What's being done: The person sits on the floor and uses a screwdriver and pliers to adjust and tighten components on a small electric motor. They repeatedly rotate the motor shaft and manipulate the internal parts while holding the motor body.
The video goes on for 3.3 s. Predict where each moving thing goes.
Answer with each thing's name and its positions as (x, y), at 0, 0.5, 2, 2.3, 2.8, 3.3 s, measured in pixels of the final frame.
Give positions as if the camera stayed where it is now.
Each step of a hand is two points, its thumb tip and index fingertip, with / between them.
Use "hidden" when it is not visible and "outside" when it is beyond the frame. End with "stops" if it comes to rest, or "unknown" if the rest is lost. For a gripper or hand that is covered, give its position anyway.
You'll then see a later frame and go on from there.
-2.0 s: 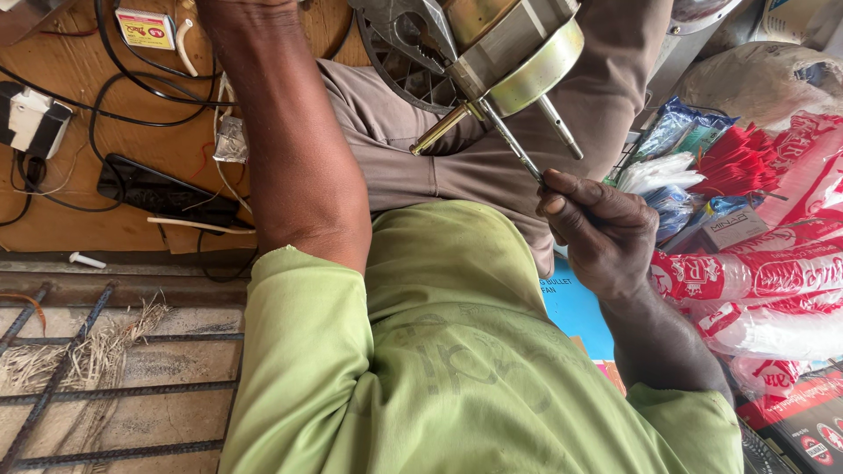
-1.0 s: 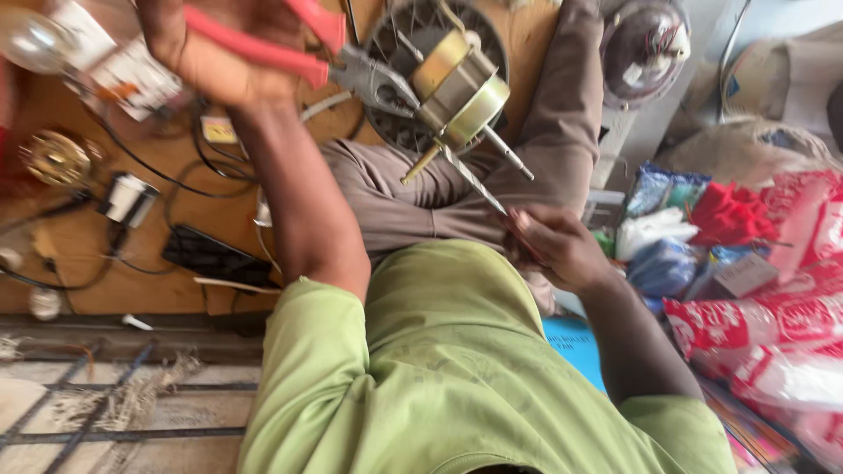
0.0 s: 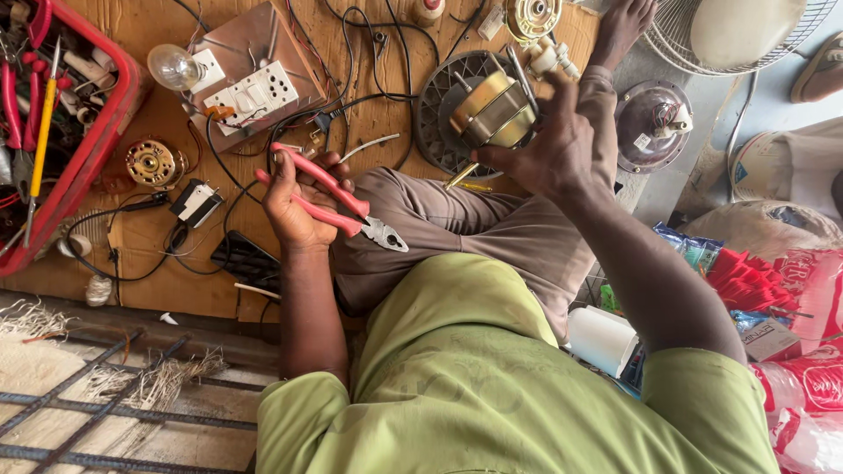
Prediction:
small brass and steel fan motor: (495, 111) (499, 101) (503, 131) (485, 112) (489, 115) (488, 118)
red-handled pliers: (336, 204) (380, 171) (434, 147) (425, 132) (342, 134) (368, 77)
red-handled screwdriver: (529, 95) (521, 159) (558, 134) (546, 103) (542, 102) (520, 186)
left hand: (277, 160)/(301, 156) (399, 146)/(392, 144) (468, 157)/(458, 135) (465, 139)/(449, 130) (275, 81)/(296, 70) (227, 24)/outside
right hand: (481, 157)/(542, 88) (553, 110)/(494, 108) (502, 156)/(533, 158) (510, 119)/(517, 115) (516, 126)/(522, 119) (539, 212)/(533, 192)

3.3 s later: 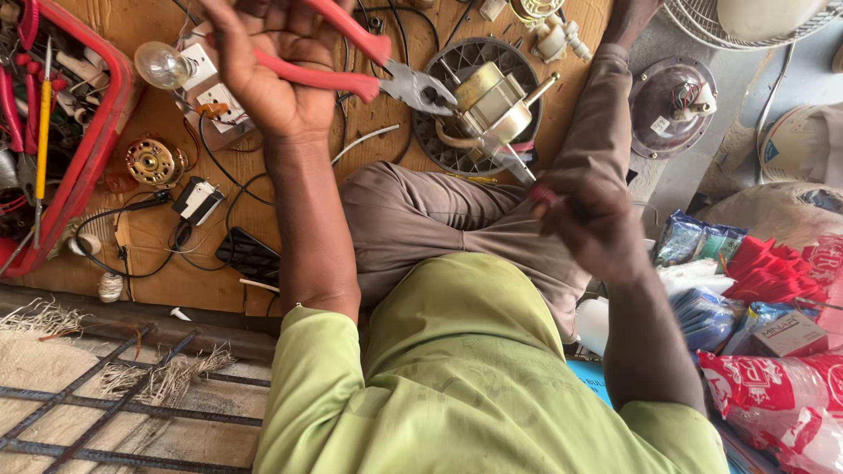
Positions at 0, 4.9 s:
small brass and steel fan motor: (491, 104) (497, 136)
red-handled screwdriver: (527, 178) (522, 212)
right hand: (548, 205)/(541, 183) (536, 239)/(536, 219)

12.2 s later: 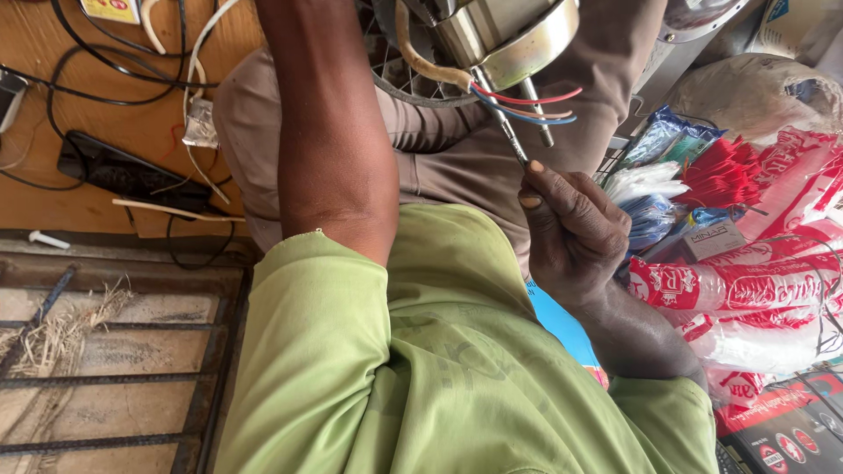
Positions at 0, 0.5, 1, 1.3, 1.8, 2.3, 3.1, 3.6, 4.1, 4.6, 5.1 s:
small brass and steel fan motor: (507, 29) (502, 36) outside outside outside outside outside outside (533, 21) (489, 91) (500, 117)
red-handled pliers: hidden hidden outside outside outside (365, 131) (582, 199) (661, 199) outside (656, 177) (670, 128)
red-handled screwdriver: (518, 151) (504, 141) (544, 163) (567, 157) (659, 80) outside outside outside hidden hidden hidden
right hand: (526, 192)/(534, 166) (530, 190)/(535, 161) (539, 156)/(517, 145) (491, 144)/(482, 109) (577, 82)/(565, 60) outside (567, 221)/(568, 189) (608, 216)/(637, 168) (657, 240)/(817, 236) (579, 200)/(664, 150) (604, 180)/(664, 112)

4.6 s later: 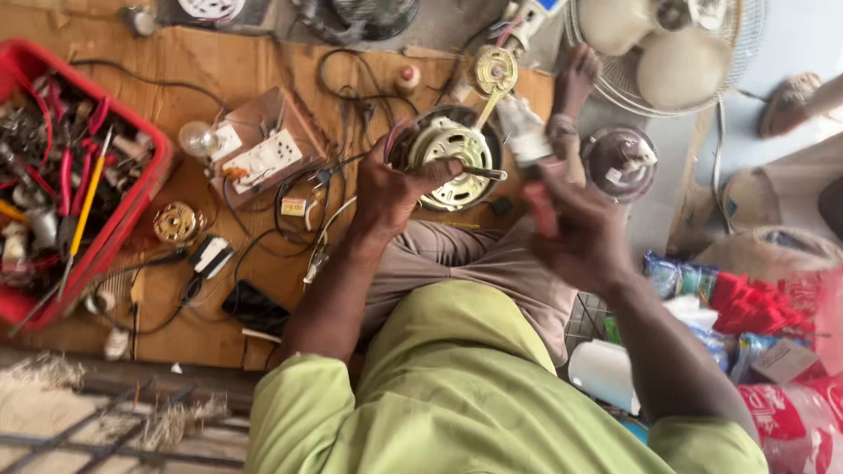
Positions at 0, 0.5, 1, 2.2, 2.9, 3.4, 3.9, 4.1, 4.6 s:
small brass and steel fan motor: (445, 162) (451, 169) (456, 173) (489, 202) (448, 120) (455, 139) (456, 145) stops
red-handled pliers: (536, 178) (562, 179) (505, 286) stops
left hand: (456, 162)/(430, 120) (446, 159)/(441, 136) (425, 150)/(452, 150) (469, 177)/(485, 193) (464, 147)/(418, 85) (458, 165)/(431, 100) (458, 164)/(437, 112) (460, 166)/(438, 118) (457, 166)/(436, 125)
right hand: (529, 228)/(531, 164) (557, 232)/(563, 180) (579, 234)/(567, 222) (508, 149)/(528, 136) (505, 170)/(504, 181) (498, 189)/(495, 189) (505, 182)/(494, 203) (490, 194)/(496, 184) (502, 187)/(490, 201)

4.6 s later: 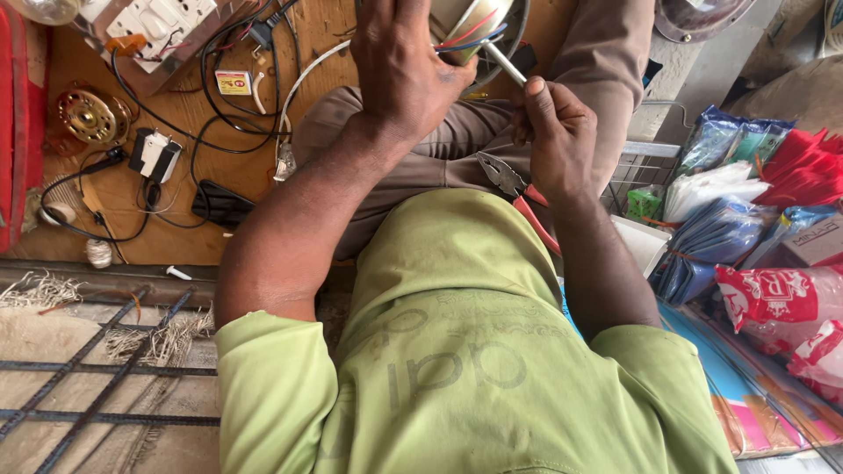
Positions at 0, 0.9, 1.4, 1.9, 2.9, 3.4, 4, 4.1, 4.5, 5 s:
small brass and steel fan motor: (464, 20) (466, 21) (467, 23) (461, 24) (460, 24) (461, 26) (455, 22) (453, 15) outside outside
left hand: (469, 47)/outside (470, 53)/outside (470, 57)/outside (470, 51)/outside (467, 49)/outside (465, 48)/outside (463, 46)/outside (464, 46)/outside (485, 63)/outside outside
right hand: (535, 83)/(516, 100) (531, 82)/(521, 88) (555, 67)/(526, 114) (551, 67)/(532, 84) (525, 80)/(518, 82) (543, 77)/(517, 94) (548, 63)/(522, 92) (547, 61)/(523, 100) (518, 95)/(536, 66) (519, 75)/(510, 82)

